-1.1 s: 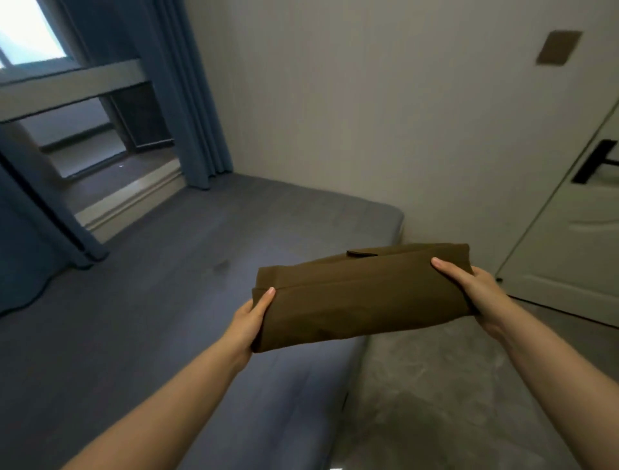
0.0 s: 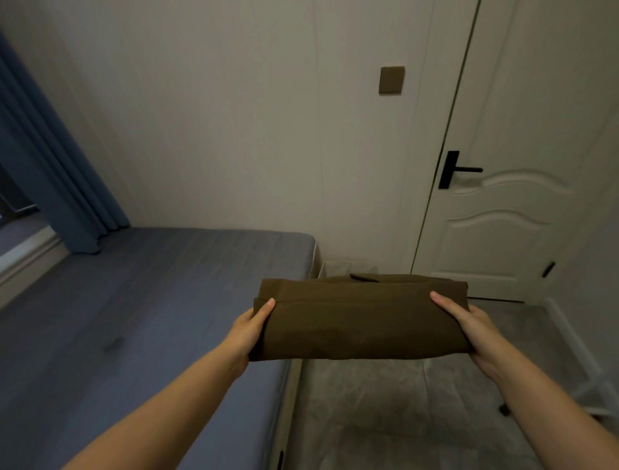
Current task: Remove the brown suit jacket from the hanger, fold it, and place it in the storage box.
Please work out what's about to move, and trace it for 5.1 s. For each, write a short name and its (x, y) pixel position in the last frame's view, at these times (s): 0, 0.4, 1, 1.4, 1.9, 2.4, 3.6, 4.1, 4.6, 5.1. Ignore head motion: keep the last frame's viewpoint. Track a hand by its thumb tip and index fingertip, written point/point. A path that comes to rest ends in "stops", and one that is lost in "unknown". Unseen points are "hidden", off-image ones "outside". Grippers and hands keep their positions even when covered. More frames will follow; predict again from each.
folded brown suit jacket: (360, 318) (373, 304) (358, 250) (350, 204) (354, 192) (351, 223) (348, 290) (348, 306) (346, 299) (345, 308)
left hand: (273, 297)/(276, 306) (293, 282)/(294, 291) (300, 233)/(304, 240) (302, 189)/(305, 196) (315, 181)/(315, 188) (317, 212)/(314, 221) (325, 283)/(324, 288) (325, 298)/(321, 304) (334, 300)/(336, 294) (330, 310)/(324, 309)
right hand: (429, 296)/(430, 302) (435, 285)/(437, 292) (402, 237)/(409, 249) (393, 193)/(401, 206) (388, 182)/(395, 195) (380, 216)/(384, 226) (367, 284)/(374, 286) (368, 301)/(375, 304) (363, 302)/(364, 296) (363, 314)/(368, 305)

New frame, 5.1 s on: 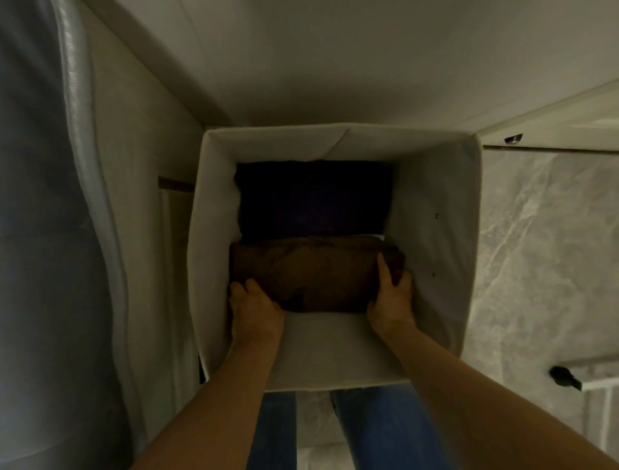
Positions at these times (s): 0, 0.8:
left hand: (269, 298)/(251, 284) (284, 284)/(258, 258)
right hand: (370, 297)/(383, 255) (336, 280)/(381, 255)

